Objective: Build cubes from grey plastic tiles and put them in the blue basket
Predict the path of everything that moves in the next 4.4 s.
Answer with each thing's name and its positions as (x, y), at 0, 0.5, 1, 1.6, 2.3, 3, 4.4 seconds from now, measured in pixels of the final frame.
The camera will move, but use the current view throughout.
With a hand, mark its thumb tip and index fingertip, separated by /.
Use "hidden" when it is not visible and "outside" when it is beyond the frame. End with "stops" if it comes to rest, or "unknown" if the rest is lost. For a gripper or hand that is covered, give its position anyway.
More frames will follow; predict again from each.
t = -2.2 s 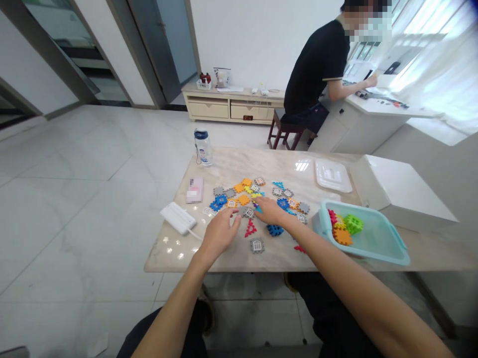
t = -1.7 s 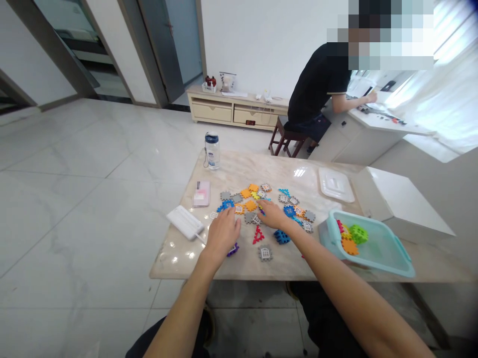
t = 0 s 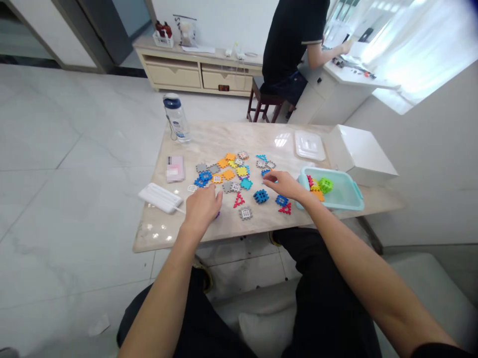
grey square tile: (261, 164) (261, 164) (261, 164) (261, 165) (256, 186) (240, 197) hidden
left hand: (221, 192)/(216, 191) (225, 190)/(222, 189) (245, 198)/(244, 195) (229, 193)/(230, 192) (255, 186)/(251, 187) (244, 196)/(243, 195) (220, 172)/(224, 178)
right hand: (266, 183)/(264, 182) (279, 185)/(277, 183) (284, 172)/(283, 172) (262, 169)/(262, 162) (247, 195)/(247, 184) (243, 208)/(235, 194) (250, 221)/(247, 213)

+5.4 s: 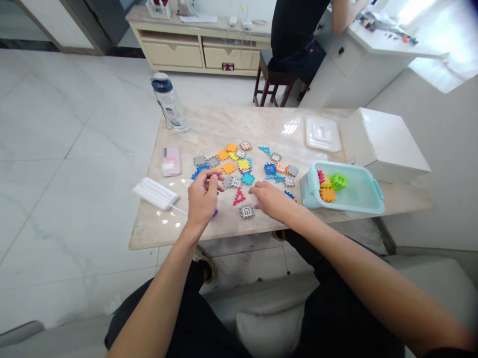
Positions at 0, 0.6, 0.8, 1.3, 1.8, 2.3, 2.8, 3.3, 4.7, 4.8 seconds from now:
grey square tile: (289, 182) (282, 182) (279, 181) (272, 181) (244, 192) hidden hidden hidden hidden hidden
left hand: (217, 174)/(221, 175) (231, 182)/(233, 181) (232, 182)/(233, 181) (241, 188)/(240, 186) (243, 193)/(239, 196) (227, 185)/(229, 183) (223, 185)/(222, 179) (225, 186)/(227, 184) (227, 187)/(231, 185) (228, 188)/(232, 186)
right hand: (256, 203)/(252, 196) (291, 180)/(285, 178) (288, 179)/(284, 180) (273, 186)/(270, 177) (244, 200)/(238, 185) (252, 214)/(250, 205) (253, 218)/(249, 210) (250, 215)/(249, 212) stops

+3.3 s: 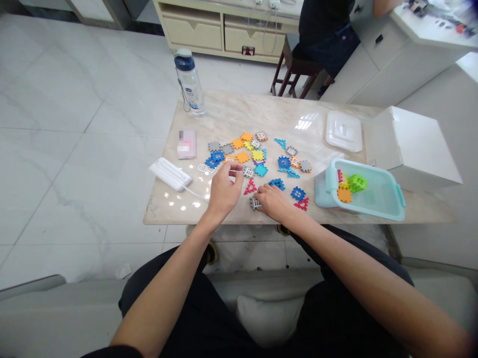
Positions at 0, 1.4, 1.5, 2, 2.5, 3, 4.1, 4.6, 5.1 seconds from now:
stack of grey tiles with white lattice: (255, 203) (257, 203) (256, 203) (257, 203) (256, 204) (259, 196) (256, 182) (255, 184) (251, 183)
left hand: (240, 173)/(242, 170) (243, 174)/(246, 173) (243, 174)/(247, 174) (246, 175)/(248, 174) (247, 174)/(249, 174) (250, 174)/(247, 173) (253, 178)/(258, 180) (254, 181)/(257, 183) (247, 177)/(253, 180)
right hand: (260, 205)/(259, 202) (261, 204)/(259, 201) (261, 203)/(259, 201) (261, 203)/(260, 202) (261, 206)/(260, 203) (263, 202)/(260, 199) (259, 191)/(254, 172) (252, 193)/(248, 173) (248, 192)/(243, 172)

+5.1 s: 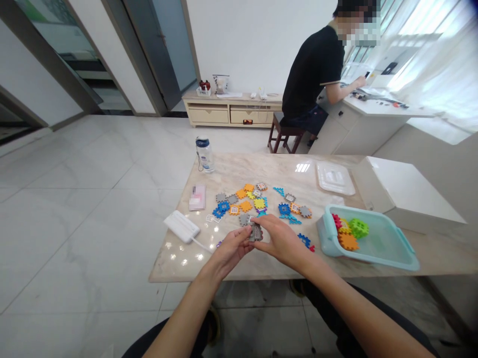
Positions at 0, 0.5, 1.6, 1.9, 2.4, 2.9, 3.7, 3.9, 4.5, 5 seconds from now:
stack of grey tiles with white lattice: (255, 233) (249, 236) (249, 235) (247, 238) (249, 234) (260, 229) (267, 229) (265, 229) stops
left hand: (251, 228)/(257, 230) (246, 234)/(247, 233) (247, 233)/(251, 233) (244, 233)/(249, 234) (247, 231)/(249, 232) (261, 229)/(265, 228) (267, 228)/(271, 227) (266, 227)/(269, 225) (262, 225)/(258, 228) (261, 226)/(256, 229)
right hand: (253, 242)/(248, 223) (248, 248)/(241, 224) (248, 247)/(241, 223) (245, 250)/(239, 225) (247, 246)/(241, 222) (258, 242)/(252, 218) (265, 238)/(258, 218) (263, 236)/(256, 216) (260, 234)/(253, 216) (262, 236)/(261, 220)

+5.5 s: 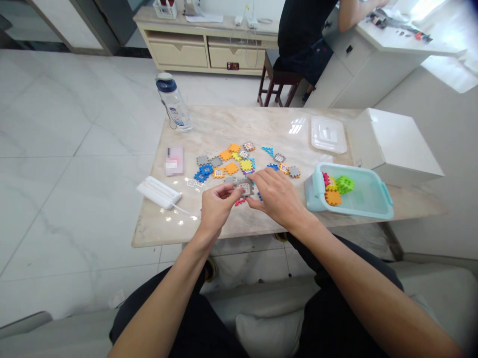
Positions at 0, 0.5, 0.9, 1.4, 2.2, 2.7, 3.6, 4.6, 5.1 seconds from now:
stack of grey tiles with white lattice: (247, 189) (244, 192) (241, 191) (248, 215) (249, 218) (245, 219) stops
grey square tile: hidden hidden hidden (236, 185) (236, 185) (236, 185) (235, 190) (238, 199) (235, 197)
left hand: (246, 187)/(240, 189) (243, 191)/(238, 191) (241, 192)/(236, 191) (202, 171)/(214, 173) (197, 172)/(204, 174) (201, 175)/(203, 175) (229, 189)/(228, 187) (249, 199)/(247, 199) (243, 195)/(243, 197)
right hand: (249, 196)/(247, 180) (243, 198)/(240, 184) (242, 197)/(237, 184) (254, 222)/(249, 211) (254, 225)/(250, 213) (244, 186)/(242, 180) (232, 195)/(226, 186) (245, 208)/(238, 199) (242, 205)/(234, 194)

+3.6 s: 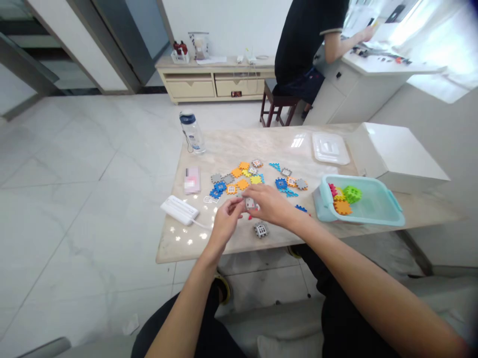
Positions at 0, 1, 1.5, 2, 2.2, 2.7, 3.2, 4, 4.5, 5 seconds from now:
grey square tile: (251, 204) (253, 212) (250, 210) (258, 207) (257, 210) (262, 215) (256, 218) (264, 225) (265, 228) hidden
left hand: (247, 203)/(244, 201) (264, 211)/(262, 212) (259, 208)/(257, 210) (246, 206)/(246, 205) (239, 207)/(239, 205) (245, 211)/(245, 209) (239, 209)/(241, 207) (232, 201)/(233, 199) stops
right hand: (249, 209)/(243, 201) (261, 221)/(254, 212) (258, 217)/(250, 208) (259, 215)/(254, 202) (261, 217)/(255, 208) (264, 223)/(259, 212) (258, 227)/(253, 215) (269, 231)/(262, 223) (268, 235)/(262, 225) (268, 238)/(262, 228)

